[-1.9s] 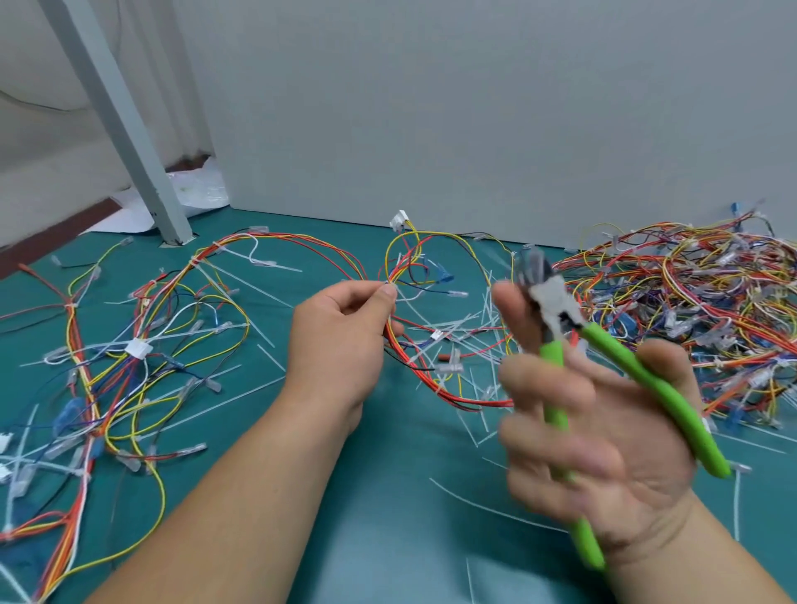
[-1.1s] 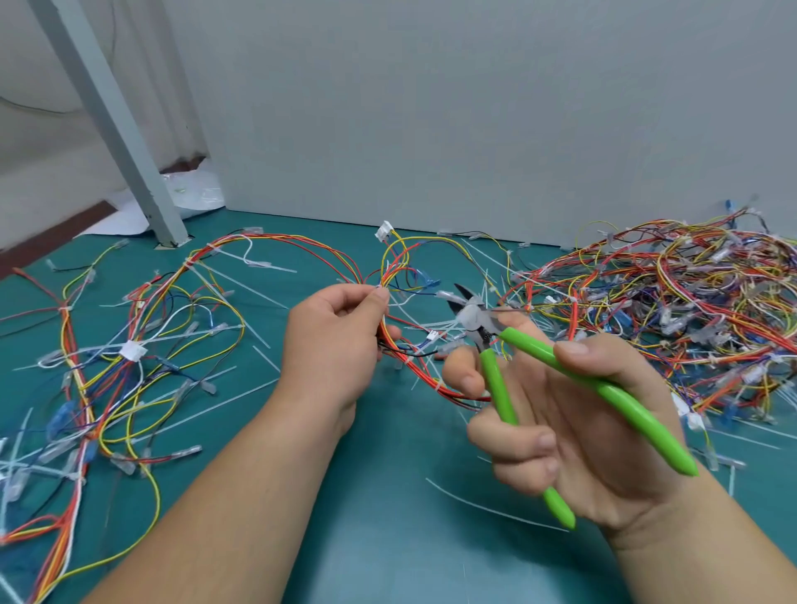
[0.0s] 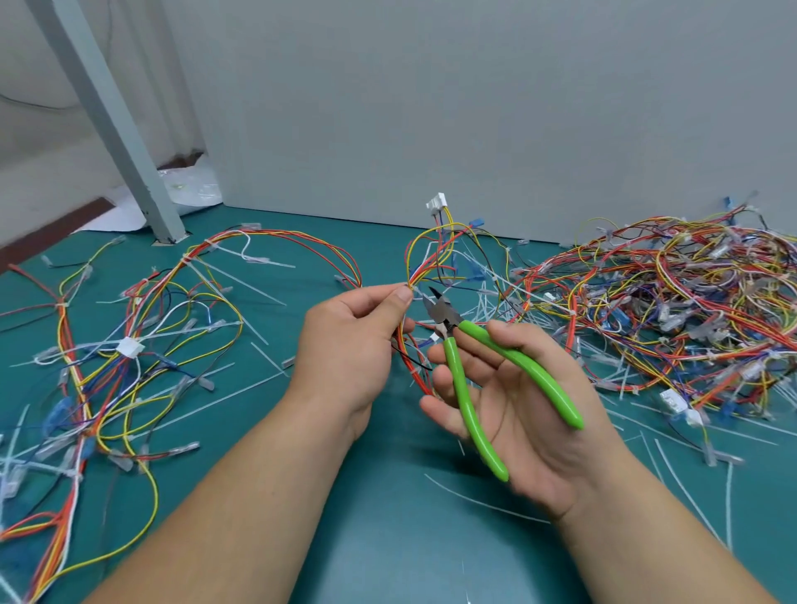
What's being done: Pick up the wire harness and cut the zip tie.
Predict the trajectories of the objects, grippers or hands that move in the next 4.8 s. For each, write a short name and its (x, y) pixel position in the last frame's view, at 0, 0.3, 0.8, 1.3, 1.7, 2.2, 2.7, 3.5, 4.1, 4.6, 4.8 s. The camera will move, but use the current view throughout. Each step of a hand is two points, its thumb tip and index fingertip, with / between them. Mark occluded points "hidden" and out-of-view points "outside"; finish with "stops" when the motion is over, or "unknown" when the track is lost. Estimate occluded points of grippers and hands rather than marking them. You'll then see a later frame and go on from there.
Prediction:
green-handled side cutters: (481, 355) (481, 357) (477, 357) (473, 360) (494, 348) (497, 348) (493, 354) (511, 346) (507, 352) (482, 364) (474, 361)
red, orange and yellow wire harness: (405, 318) (406, 319) (414, 319) (417, 319) (397, 319) (385, 320) (392, 316) (422, 315) (404, 315) stops
left hand: (408, 290)/(417, 294) (410, 291)/(418, 296) (424, 296)/(429, 297) (426, 299)/(432, 301) (398, 289)/(400, 288) (379, 284)/(365, 259) (390, 283)/(380, 251) (410, 304)/(423, 294) (401, 296)/(380, 274) stops
right hand: (479, 327)/(443, 332) (476, 329)/(439, 335) (476, 328)/(437, 327) (461, 331)/(436, 332) (490, 326)/(438, 310) (506, 322)/(443, 302) (488, 331)/(422, 334) (529, 334)/(443, 304) (492, 339)/(445, 310) (459, 418)/(420, 343) (446, 346)/(424, 346)

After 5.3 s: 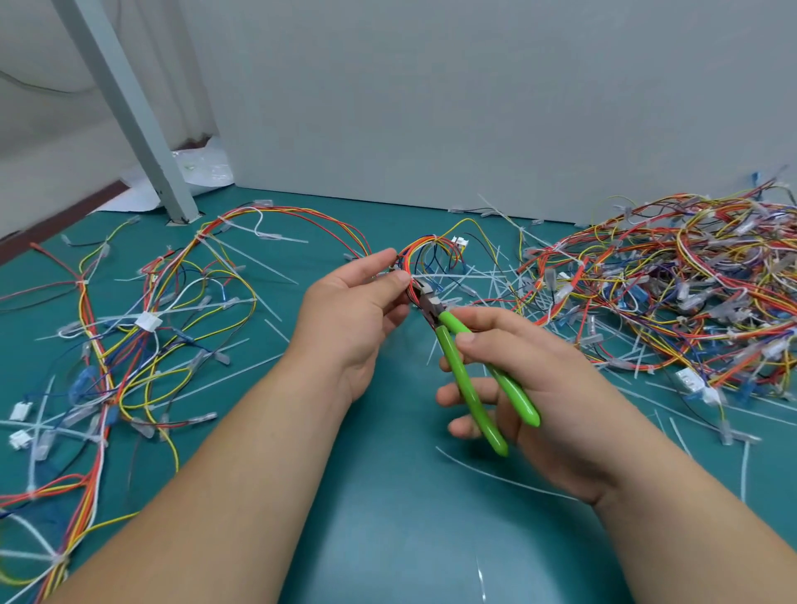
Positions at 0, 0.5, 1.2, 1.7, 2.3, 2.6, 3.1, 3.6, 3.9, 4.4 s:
green-handled side cutters: (463, 346) (472, 339) (465, 343) (462, 343) (474, 332) (525, 304) (545, 293) (457, 338) (461, 337) (466, 335)
red, orange and yellow wire harness: (413, 286) (420, 288) (426, 286) (423, 286) (437, 277) (440, 247) (446, 246) (460, 259) (469, 255) (473, 255)
left hand: (408, 274)/(398, 253) (412, 276)/(404, 253) (418, 280)/(403, 274) (416, 278)/(400, 272) (426, 282)/(411, 268) (381, 267)/(378, 252) (407, 266)/(413, 234) (405, 264)/(414, 273) (417, 264)/(422, 269) (422, 267)/(426, 269)
right hand: (457, 345)/(434, 323) (477, 318)/(442, 322) (451, 343)/(435, 322) (447, 343)/(429, 328) (467, 339)/(428, 306) (537, 303)/(477, 277) (583, 293)/(490, 255) (454, 372)/(414, 294) (451, 349)/(418, 328) (459, 330)/(425, 321)

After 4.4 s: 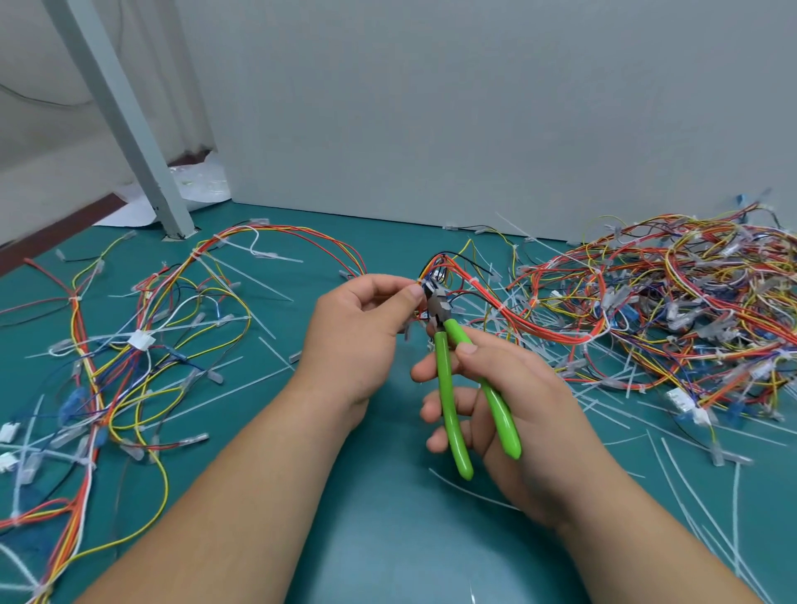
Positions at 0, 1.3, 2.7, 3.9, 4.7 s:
green-handled side cutters: (458, 357) (450, 364) (532, 338) (494, 352) (458, 365)
red, orange and yellow wire harness: (466, 276) (475, 277) (431, 318) (416, 319) (411, 303)
left hand: (416, 287)/(420, 290) (427, 287)/(430, 293) (383, 299)/(377, 306) (425, 303)/(412, 293) (408, 291)/(406, 283)
right hand: (452, 353)/(418, 343) (428, 363)/(411, 345) (512, 357)/(522, 279) (476, 343)/(469, 326) (443, 370)/(433, 338)

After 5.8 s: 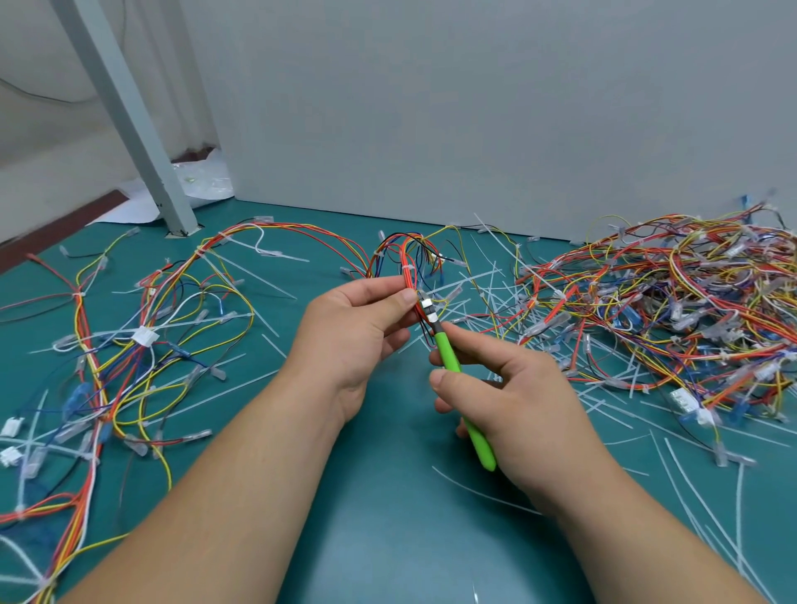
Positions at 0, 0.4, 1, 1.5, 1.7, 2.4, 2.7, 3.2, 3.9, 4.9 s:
green-handled side cutters: (451, 364) (450, 362) (491, 348) (514, 333) (524, 329) (549, 319) (556, 321) (515, 335) (503, 336) (493, 341)
red, orange and yellow wire harness: (415, 299) (416, 296) (404, 303) (394, 293) (400, 291) (389, 316) (397, 321) (456, 340) (425, 279) (432, 306)
left hand: (414, 294)/(412, 284) (413, 293)/(411, 283) (397, 286)/(397, 272) (369, 268)/(366, 257) (376, 265)/(383, 267) (356, 282)/(378, 272) (353, 290)/(372, 275) (453, 287)/(449, 319) (414, 280)/(424, 269) (415, 311)/(427, 308)
right hand: (435, 373)/(433, 318) (433, 374)/(430, 317) (475, 346)/(461, 329) (510, 331)/(484, 301) (521, 324)/(490, 286) (552, 308)/(519, 276) (565, 303)/(517, 287) (507, 350)/(467, 289) (478, 352)/(493, 270) (480, 364)/(491, 308)

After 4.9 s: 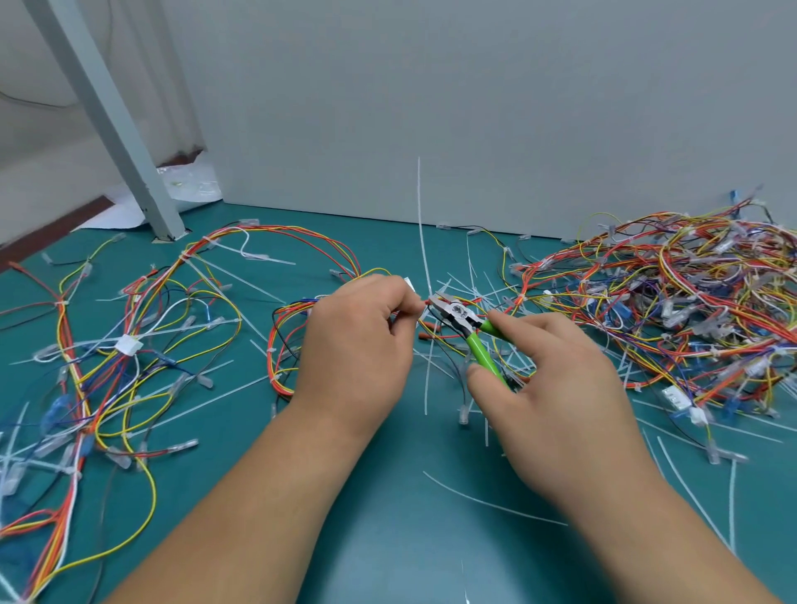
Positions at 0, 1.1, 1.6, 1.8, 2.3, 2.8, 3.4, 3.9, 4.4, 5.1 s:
green-handled side cutters: (483, 342) (486, 346) (486, 347) (485, 347) (485, 340) (543, 320) (523, 328) (548, 321) (537, 327) (490, 352)
red, orange and yellow wire harness: (421, 309) (422, 313) (424, 315) (423, 315) (423, 310) (395, 275) (362, 246) (368, 255) (376, 254) (448, 326)
left hand: (403, 313)/(416, 310) (406, 317)/(416, 315) (407, 320)/(419, 316) (405, 318)/(417, 315) (406, 313)/(416, 309) (384, 279)/(377, 247) (348, 256)/(366, 243) (364, 271)/(371, 255) (369, 263)/(377, 258) (448, 311)/(472, 297)
right hand: (469, 367)/(480, 309) (475, 371)/(478, 321) (476, 371)/(480, 320) (475, 370)/(473, 322) (475, 363)/(473, 320) (530, 313)/(513, 315) (512, 317)/(477, 316) (566, 300)/(494, 277) (554, 331)/(495, 289) (460, 337)/(444, 299)

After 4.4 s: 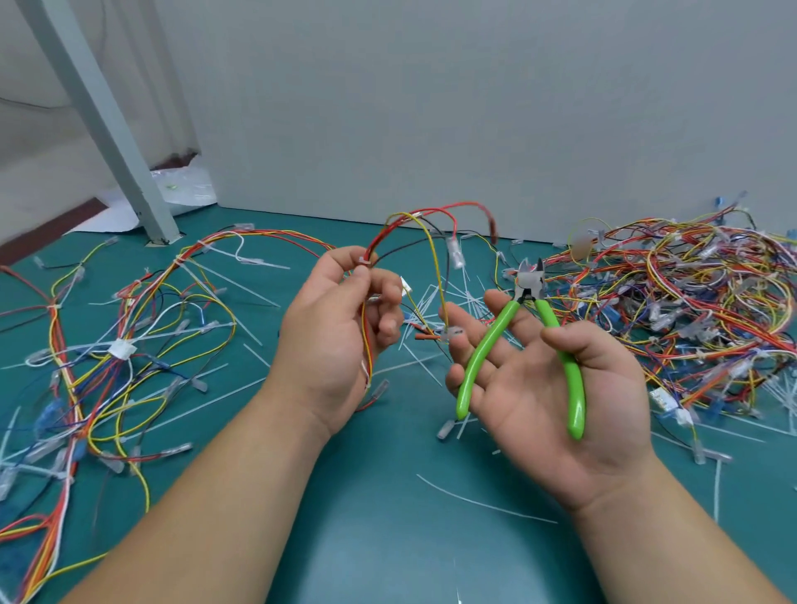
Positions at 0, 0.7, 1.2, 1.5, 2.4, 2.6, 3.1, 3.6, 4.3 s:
green-handled side cutters: (527, 330) (481, 355) (610, 304) (598, 312) (550, 332) (553, 331) (555, 328) (543, 329) (513, 347)
red, orange and yellow wire harness: (370, 259) (440, 330) (447, 351) (420, 301) (423, 291) (417, 283) (388, 259) (393, 291) (405, 293)
left hand: (363, 268)/(371, 263) (441, 315)/(464, 301) (463, 385)/(449, 346) (413, 303)/(415, 296) (411, 300)/(419, 297) (403, 293)/(414, 290) (384, 266)/(391, 284) (370, 306)/(398, 271) (397, 295)/(402, 302)
right hand: (543, 335)/(487, 293) (451, 340)/(436, 303) (591, 286)/(574, 242) (578, 295)/(561, 247) (525, 344)/(486, 271) (526, 348)/(495, 267) (536, 328)/(502, 268) (507, 338)/(500, 287) (478, 380)/(463, 299)

